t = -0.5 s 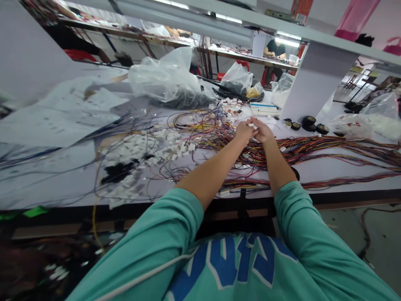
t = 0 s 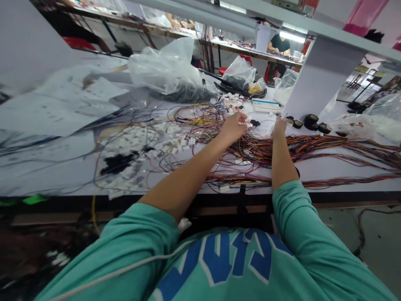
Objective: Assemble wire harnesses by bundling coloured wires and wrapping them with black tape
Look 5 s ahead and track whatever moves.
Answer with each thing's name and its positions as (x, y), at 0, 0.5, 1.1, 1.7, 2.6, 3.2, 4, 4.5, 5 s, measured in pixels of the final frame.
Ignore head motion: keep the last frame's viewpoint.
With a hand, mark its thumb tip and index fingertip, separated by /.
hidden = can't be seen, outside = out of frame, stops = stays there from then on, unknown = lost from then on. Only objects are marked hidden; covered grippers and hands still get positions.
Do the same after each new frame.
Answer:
thin coloured wire harness: (254, 180) (253, 183) (261, 182) (260, 181) (261, 189) (277, 190) (270, 192) (262, 187) (282, 185)
black tape roll: (297, 172) (297, 172) (290, 182) (321, 176) stops
thick coloured wire bundle: (257, 149) (257, 149) (257, 149) (257, 149) (258, 144) (264, 141) stops
left hand: (245, 127)/(248, 121) (230, 188)/(235, 180) (228, 189)/(236, 180) (227, 185)/(226, 180) (243, 150)/(249, 142) (270, 194)/(268, 195) (250, 193)/(244, 197) (239, 175)/(239, 175) (278, 186)/(277, 183)

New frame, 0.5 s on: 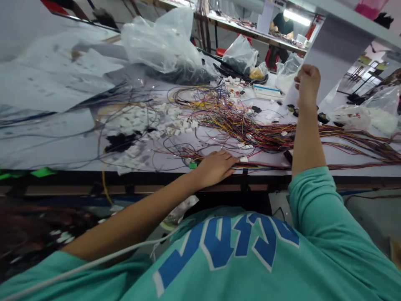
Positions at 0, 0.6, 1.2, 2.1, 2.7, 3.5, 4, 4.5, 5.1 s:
thin coloured wire harness: (254, 166) (260, 166) (259, 165) (260, 172) (275, 174) (269, 175) (262, 170) (280, 169) (281, 182)
black tape roll: (289, 156) (289, 164) (319, 158) stops
thick coloured wire bundle: (257, 135) (257, 135) (257, 135) (259, 129) (265, 126) stops
left hand: (232, 169)/(237, 163) (231, 170)/(238, 163) (231, 166)/(228, 162) (244, 135)/(251, 128) (270, 175)/(268, 177) (253, 173)/(246, 177) (243, 155)/(242, 157) (278, 168)/(277, 167) (277, 182)/(275, 185)

